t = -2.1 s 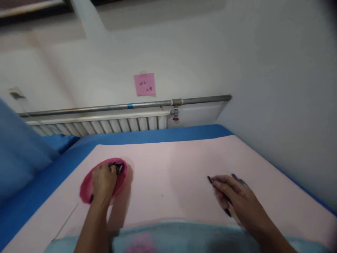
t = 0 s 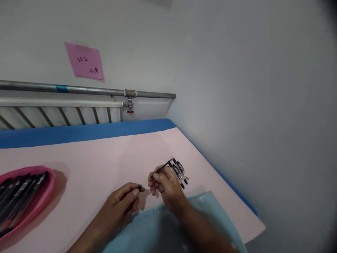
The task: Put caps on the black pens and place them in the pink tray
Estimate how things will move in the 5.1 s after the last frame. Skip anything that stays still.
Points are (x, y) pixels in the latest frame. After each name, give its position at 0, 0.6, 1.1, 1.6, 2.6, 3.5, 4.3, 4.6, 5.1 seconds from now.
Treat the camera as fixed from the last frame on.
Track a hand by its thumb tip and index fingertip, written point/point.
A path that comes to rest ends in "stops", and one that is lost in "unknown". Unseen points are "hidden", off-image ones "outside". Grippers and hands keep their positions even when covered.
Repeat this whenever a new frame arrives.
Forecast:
thin black ink refill: (158, 172) (148, 182) (132, 177) (136, 179) hidden hidden hidden hidden hidden
small silver pen tip: hidden (177, 181) hidden hidden (135, 179) (135, 179) (135, 180) stops
left hand: (140, 189)/(145, 189) (142, 192)/(143, 201) (131, 182)/(132, 177) (133, 183)/(138, 181) (133, 183)/(137, 191) (133, 184)/(137, 191) (132, 185)/(133, 195) (134, 186)/(133, 198) (135, 185)/(133, 199)
right hand: (155, 174)/(156, 172) (144, 190)/(143, 186) (178, 176)/(175, 178) (175, 183)/(172, 184) (137, 181)/(134, 181) (136, 179)/(131, 178) (135, 182)/(131, 179) stops

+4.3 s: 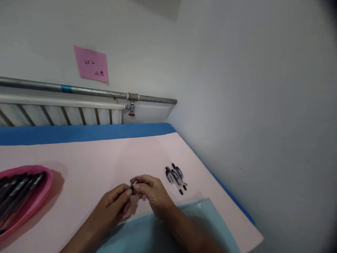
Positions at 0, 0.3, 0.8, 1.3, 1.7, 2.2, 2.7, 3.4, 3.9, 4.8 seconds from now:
black pen with clear barrel: (121, 204) (121, 204) (122, 203) (123, 199) (122, 199) (123, 199) (124, 197) outside hidden hidden
black pen with clear barrel: (175, 181) (175, 181) (175, 181) (175, 181) (175, 181) (175, 181) (175, 181) (175, 181) (164, 189) (123, 208)
clear and black pen cap: (169, 177) (169, 177) (169, 177) (168, 175) (167, 174) (153, 172) (137, 186) (1, 180) hidden hidden
left hand: (132, 189)/(132, 200) (134, 190)/(131, 202) (135, 189)/(131, 203) (133, 192)/(135, 183) (132, 192)/(136, 184) (132, 192)/(137, 186) (135, 193)/(139, 191) outside (78, 173)/(76, 166) (132, 188)/(132, 188)
right hand: (135, 186)/(131, 183) (136, 188)/(132, 184) (136, 186)/(133, 183) (154, 172)/(152, 170) (170, 178)/(168, 175) (154, 173)/(154, 174) (139, 189)/(139, 190) (154, 174)/(153, 172) (168, 189)/(166, 188) (176, 178)/(172, 177)

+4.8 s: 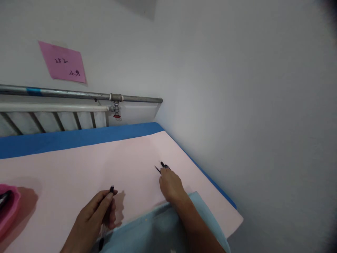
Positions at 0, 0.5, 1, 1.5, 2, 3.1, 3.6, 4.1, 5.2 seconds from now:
black pen with clear barrel: (106, 217) (106, 221) (105, 220) (107, 221) (109, 220) (106, 218) (99, 215) (101, 217) (94, 230)
thin black ink refill: (160, 171) (155, 183) (143, 179) (141, 181) (142, 182) (121, 194) (117, 193) hidden hidden
small silver pen tip: hidden hidden hidden (167, 180) (167, 180) hidden (120, 189) (118, 198) (117, 199)
left hand: (116, 194)/(118, 194) (121, 196)/(123, 201) (123, 200)/(128, 202) (125, 202)/(131, 207) (126, 203)/(132, 207) (121, 200)/(125, 194) (115, 196)/(125, 193) (119, 199)/(127, 199) (116, 200)/(120, 212)
right hand: (164, 176)/(161, 175) (160, 185)/(157, 183) (145, 177)/(147, 175) (142, 180)/(144, 178) (143, 180)/(143, 178) (171, 182)/(168, 182) (127, 189)/(124, 185) (128, 195)/(122, 196) (124, 196)/(120, 193)

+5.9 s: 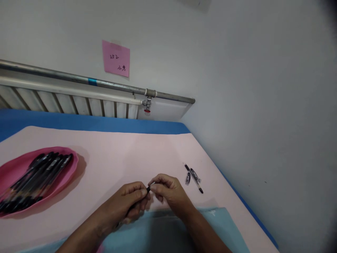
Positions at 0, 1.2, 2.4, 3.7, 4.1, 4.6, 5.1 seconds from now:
black pen with clear barrel: (132, 207) (134, 204) (138, 201) (132, 191) (132, 190) (139, 195) (119, 177)
clear and black pen cap: (188, 179) (188, 179) (188, 179) (190, 175) (179, 172) (161, 175) (133, 163)
small silver pen tip: (151, 186) (149, 185) (151, 185) (147, 178) (146, 177) (153, 184) hidden
left hand: (147, 188)/(146, 200) (150, 185)/(144, 199) (150, 188)/(144, 201) (144, 182)/(144, 187) (145, 184)/(142, 189) (150, 190)/(150, 200) (127, 169)/(129, 172)
right hand: (151, 186)/(149, 187) (150, 183)/(149, 181) (149, 183)/(149, 182) (190, 175)/(190, 174) (180, 176)/(178, 174) (159, 177)/(161, 178) (153, 180)/(151, 178)

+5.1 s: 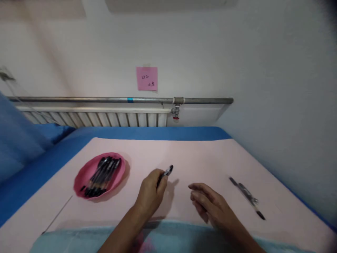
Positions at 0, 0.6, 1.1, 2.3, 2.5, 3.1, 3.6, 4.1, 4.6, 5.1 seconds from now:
black pen with clear barrel: (246, 197) (246, 197) (247, 192) (195, 190) (194, 190) (177, 199) (167, 197) (172, 205) (175, 209) (175, 209)
thin black ink refill: hidden hidden hidden hidden hidden (200, 195) (196, 197) (217, 187) (215, 189) (200, 194)
clear and black pen cap: (247, 192) (247, 192) (246, 189) (201, 189) (203, 187) stops
right hand: (191, 190)/(187, 188) (191, 194)/(188, 196) (246, 193)/(244, 190) (201, 189)/(199, 189) (202, 192)/(201, 194) (182, 210)/(181, 210) (207, 206)/(199, 199) (208, 189)/(209, 191) (208, 189)/(208, 189) (198, 197)/(197, 194)

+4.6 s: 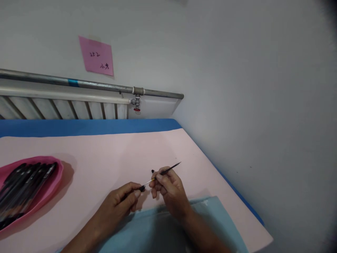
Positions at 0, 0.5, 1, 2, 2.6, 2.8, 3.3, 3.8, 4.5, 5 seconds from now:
thin black ink refill: (163, 174) (151, 181) (139, 179) hidden hidden hidden hidden hidden hidden hidden
small silver pen tip: hidden hidden (166, 181) (147, 186) (147, 191) (146, 190) (143, 189) stops
left hand: (140, 191)/(145, 192) (140, 191)/(145, 192) (136, 184)/(140, 184) (144, 192)/(148, 193) (144, 194)/(147, 200) (144, 192)/(146, 200) (143, 191)/(142, 202) stops
right hand: (159, 175)/(159, 174) (150, 184)/(150, 181) (169, 182)/(166, 183) (149, 186)/(147, 183) (147, 184)/(148, 186) (147, 186)/(145, 186) (145, 189)/(144, 189) (144, 189)/(144, 188) (143, 188)/(143, 186) (143, 190)/(143, 189)

